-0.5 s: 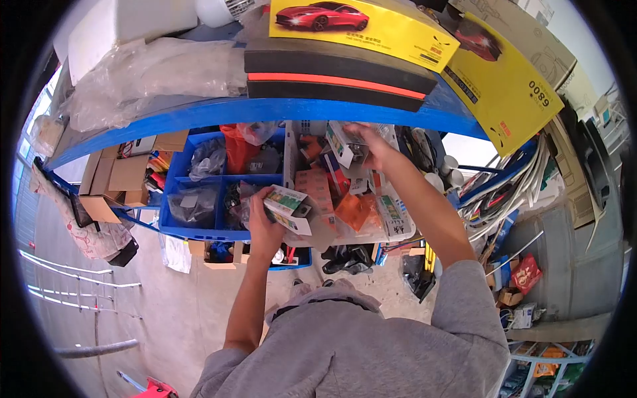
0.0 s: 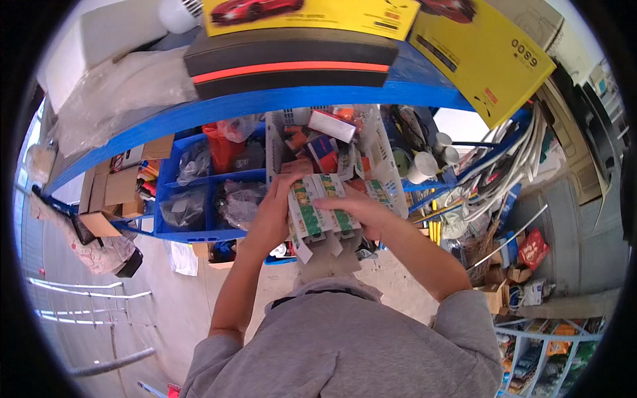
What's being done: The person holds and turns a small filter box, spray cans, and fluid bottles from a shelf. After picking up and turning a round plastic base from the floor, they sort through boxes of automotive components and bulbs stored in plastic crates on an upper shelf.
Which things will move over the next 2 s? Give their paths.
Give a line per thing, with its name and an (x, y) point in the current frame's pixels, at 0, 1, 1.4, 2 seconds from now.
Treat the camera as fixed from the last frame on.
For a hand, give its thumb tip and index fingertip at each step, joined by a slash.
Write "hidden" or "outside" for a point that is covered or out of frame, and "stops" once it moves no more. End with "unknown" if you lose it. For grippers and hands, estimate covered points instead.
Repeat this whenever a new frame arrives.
small green and white carton: (307, 211) (246, 231) (215, 197) (211, 200)
small green and white carton: (336, 204) (276, 227) (238, 203) (233, 202)
left hand: (303, 211)/(300, 176) (268, 250)/(256, 226) (225, 214)/(217, 197) (220, 212)/(202, 196)
right hand: (315, 202)/(311, 190) (275, 220)/(278, 200) (284, 251)/(283, 235) (373, 225)/(386, 199)

